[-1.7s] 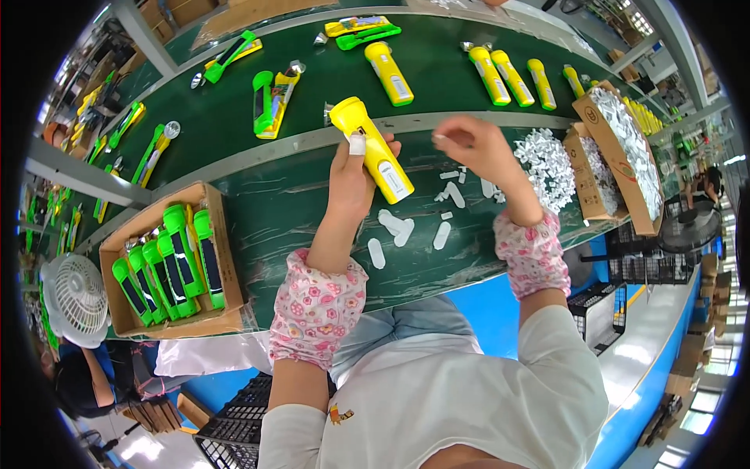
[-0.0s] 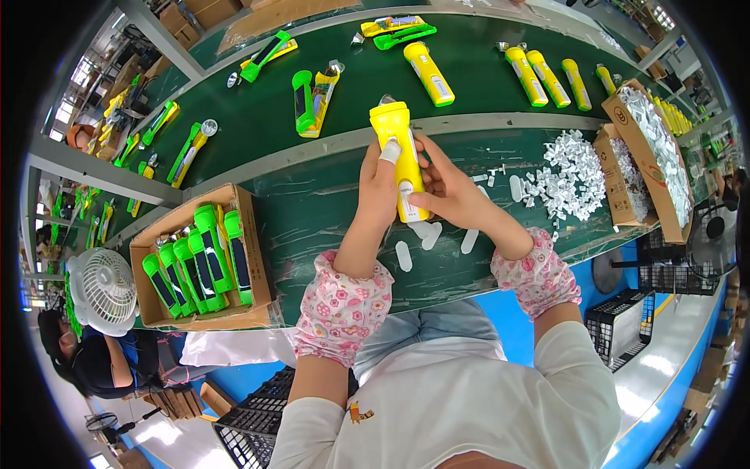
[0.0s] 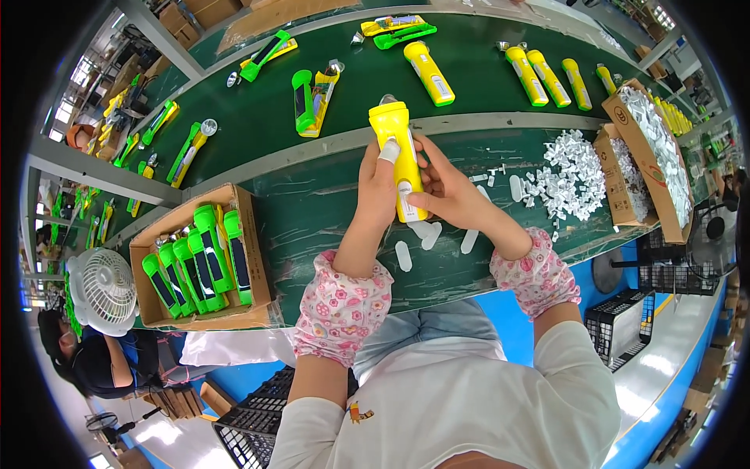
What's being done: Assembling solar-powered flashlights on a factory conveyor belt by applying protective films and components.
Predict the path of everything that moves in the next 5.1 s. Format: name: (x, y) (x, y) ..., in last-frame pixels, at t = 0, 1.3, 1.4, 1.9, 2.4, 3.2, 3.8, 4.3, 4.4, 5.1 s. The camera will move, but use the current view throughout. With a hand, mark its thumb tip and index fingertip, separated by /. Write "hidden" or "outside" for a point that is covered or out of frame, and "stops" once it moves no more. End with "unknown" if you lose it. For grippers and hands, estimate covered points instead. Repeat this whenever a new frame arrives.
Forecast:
yellow and green flashlight: (398, 161) (396, 166) (401, 165) (402, 164) (445, 79) (511, 73) stops
yellow and green flashlight: (313, 101) (313, 101) (313, 101) (313, 101) (327, 83) (364, 115) (384, 152) (385, 154) (387, 158) (362, 164)
white oval plastic cover: (516, 188) (516, 188) (516, 188) (516, 188) (516, 188) (521, 182) (481, 174) (382, 144) (381, 150) hidden
left hand: (386, 140)/(406, 139) (386, 140)/(406, 143) (388, 141)/(410, 142) (390, 142)/(411, 140) (354, 97)/(325, 97) (341, 114)/(355, 113) (364, 139)/(399, 137) (366, 129)/(402, 113) (374, 134)/(405, 117) (373, 138)/(388, 128)
right hand: (408, 200)/(413, 141) (404, 204)/(410, 144) (408, 203)/(415, 142) (411, 205)/(416, 139) (457, 104)/(464, 76) (509, 188)/(519, 175) (487, 171)/(483, 162) (407, 139)/(405, 116) (407, 140)/(403, 118) (414, 165)/(417, 135)

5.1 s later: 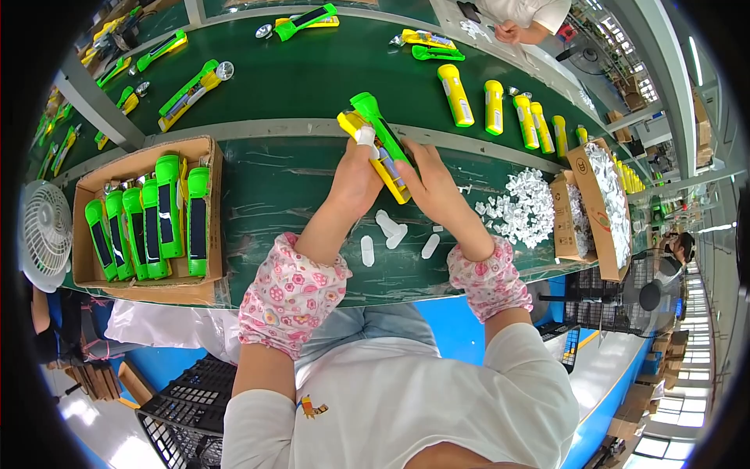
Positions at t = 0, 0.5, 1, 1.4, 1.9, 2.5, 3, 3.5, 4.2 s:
yellow and green flashlight: (380, 147) (374, 149) (381, 144) (381, 146) (379, 149) (378, 145) (350, 141) (388, 152) (384, 154)
left hand: (368, 130)/(382, 125) (360, 138)/(369, 129) (361, 131)/(374, 122) (377, 148)/(377, 130) (359, 139)/(374, 133) (345, 123)/(364, 130) (336, 123)/(346, 122) (378, 143)/(383, 124) (382, 152)/(373, 130)
right hand: (402, 165)/(408, 139) (401, 167)/(396, 144) (408, 166)/(403, 138) (409, 170)/(403, 144) (392, 183)/(393, 148) (398, 196)/(395, 165) (488, 200)/(488, 193) (403, 137)/(398, 131) (387, 141)/(397, 118)

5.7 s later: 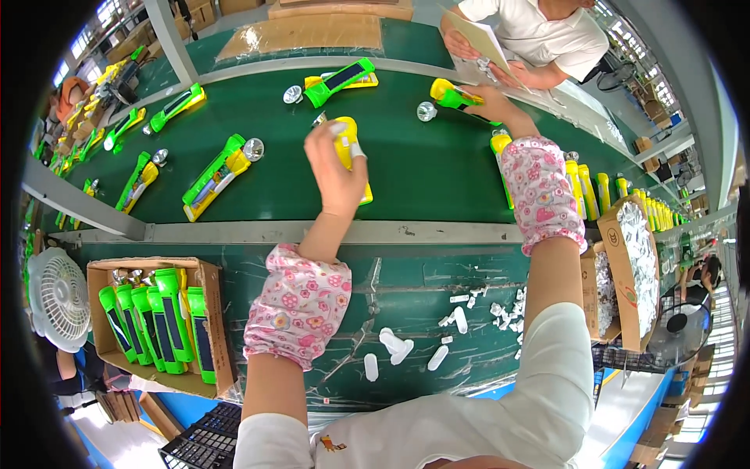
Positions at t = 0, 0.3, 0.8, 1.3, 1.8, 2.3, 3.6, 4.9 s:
yellow and green flashlight: (350, 158) (414, 249) stops
yellow and green flashlight: (463, 100) (450, 170) (405, 305) (377, 281) (390, 318) (384, 331) (350, 308) (391, 321)
white oval plastic cover: (461, 320) (461, 320) (461, 320) (462, 311) (435, 291) (384, 277) hidden hidden
left hand: (357, 153)/(346, 131) (409, 193)/(430, 195) (343, 256)/(382, 236) (342, 243)/(377, 239) (355, 263)/(395, 247) (365, 275)/(384, 246) (339, 269)/(358, 255) (376, 273)/(396, 259)
right hand: (466, 113)/(459, 90) (443, 155)/(431, 142) (400, 270)/(390, 241) (457, 317)/(465, 308) (439, 295)/(439, 280) (390, 317)/(420, 267) (381, 321)/(378, 285) (446, 281)/(444, 271)

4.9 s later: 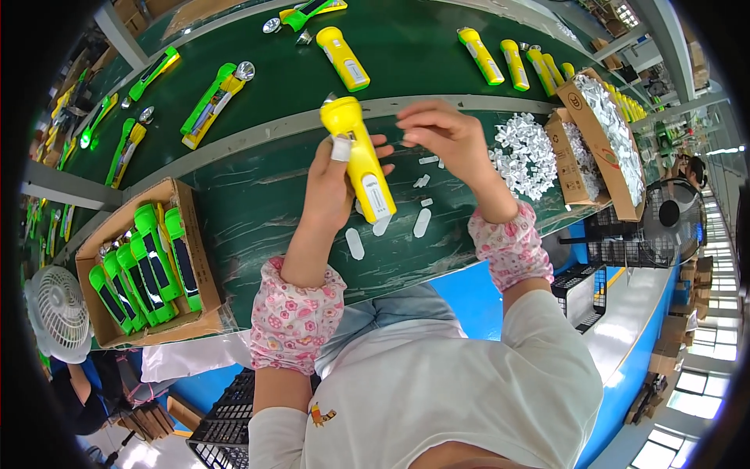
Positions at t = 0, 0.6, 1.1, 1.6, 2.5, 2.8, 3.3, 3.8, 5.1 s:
yellow and green flashlight: (359, 159) (359, 155) (365, 156) (365, 68) (451, 56) stops
yellow and green flashlight: (212, 104) (212, 104) (212, 104) (212, 104) (301, 108) (301, 133) (329, 130) (330, 131) (308, 143)
white oval plastic cover: (372, 211) (372, 211) (372, 211) (372, 211) (372, 211) (368, 209) (320, 130) (325, 129) hidden
small white switch button: (401, 122) (383, 150) hidden hidden hidden hidden hidden hidden hidden
left hand: (341, 135)/(359, 127) (366, 157)/(367, 134) (371, 164)/(360, 134) (329, 71)/(305, 55) (287, 99)/(300, 100) (285, 115)/(313, 113) (291, 120)/(325, 99) (315, 125)/(323, 105) (300, 127)/(311, 118)
right hand: (412, 135)/(407, 125) (388, 149)/(383, 140) (376, 149)/(387, 122) (377, 104)/(387, 72) (377, 220)/(383, 195) (372, 210)/(377, 197) (339, 137)/(333, 116) (339, 130)/(333, 111) (344, 167)/(335, 128)

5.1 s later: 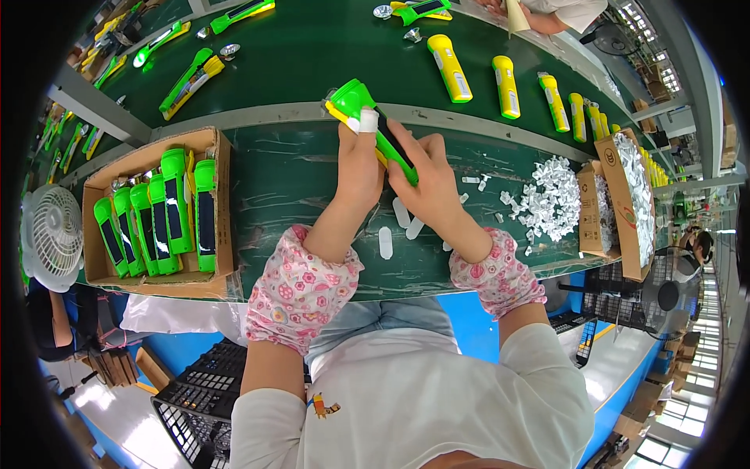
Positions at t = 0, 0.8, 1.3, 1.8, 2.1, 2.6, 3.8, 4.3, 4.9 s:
yellow and green flashlight: (374, 132) (336, 125) (384, 135) (412, 150) (416, 154) (406, 138) (385, 57) stops
yellow and green flashlight: (422, 9) (422, 9) (422, 9) (422, 9) (422, 9) (422, 9) (419, 58) (433, 123) (381, 130)
small white switch button: hidden hidden (500, 192) (465, 154) (421, 142) hidden hidden hidden hidden
left hand: (362, 114)/(372, 109) (332, 103)/(346, 107) (362, 115)/(378, 115) (401, 132)/(414, 123) (414, 143)/(414, 130) (405, 126)/(403, 112) (382, 54)/(410, 56) (363, 103)/(410, 100) (344, 104)/(379, 99)
right hand: (395, 164)/(397, 125) (476, 184)/(481, 161) (496, 197)/(501, 190) (469, 153)/(471, 147) (430, 140)/(427, 134) (413, 117)/(419, 95) (428, 87)/(442, 65) (418, 144)/(441, 108) (424, 231)/(414, 220)

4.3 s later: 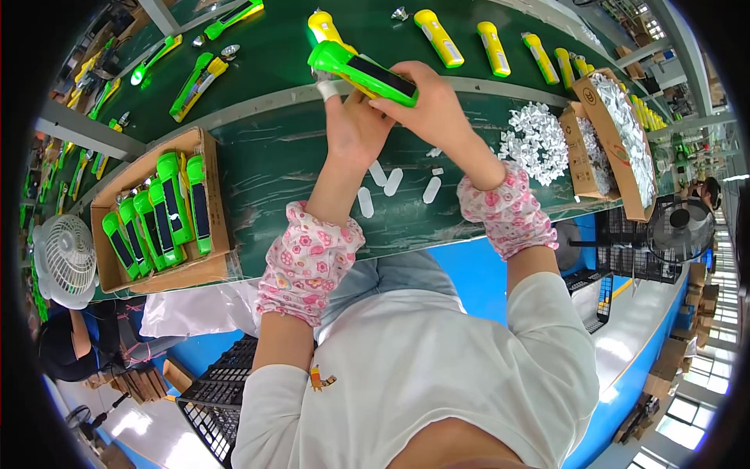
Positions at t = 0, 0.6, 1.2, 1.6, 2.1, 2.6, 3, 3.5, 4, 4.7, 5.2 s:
yellow and green flashlight: (364, 75) (336, 97) (362, 97) (361, 90) (337, 100) (329, 94) (327, 108) (331, 107) (338, 98) (323, 103) (355, 106)
white oval plastic cover: (393, 182) (388, 182) (361, 95) (364, 97) hidden hidden hidden hidden hidden hidden hidden
left hand: (324, 81)/(368, 71) (308, 86)/(340, 76) (349, 101)/(365, 75) (357, 100)/(359, 76) (326, 93)/(335, 84) (323, 89)/(330, 79) (335, 95)/(335, 85) (335, 83)/(332, 77) (329, 82)/(363, 84) (298, 95)/(348, 99) (320, 94)/(358, 101)
right hand: (377, 106)/(394, 70) (404, 189)/(392, 179) (378, 99)/(375, 90) (376, 101)/(362, 83) (368, 122)/(375, 87) (383, 106)/(375, 90) (376, 125)/(366, 99) (373, 129)/(357, 98) (406, 126)/(397, 86) (480, 141)/(508, 124) (644, 144)/(656, 146)

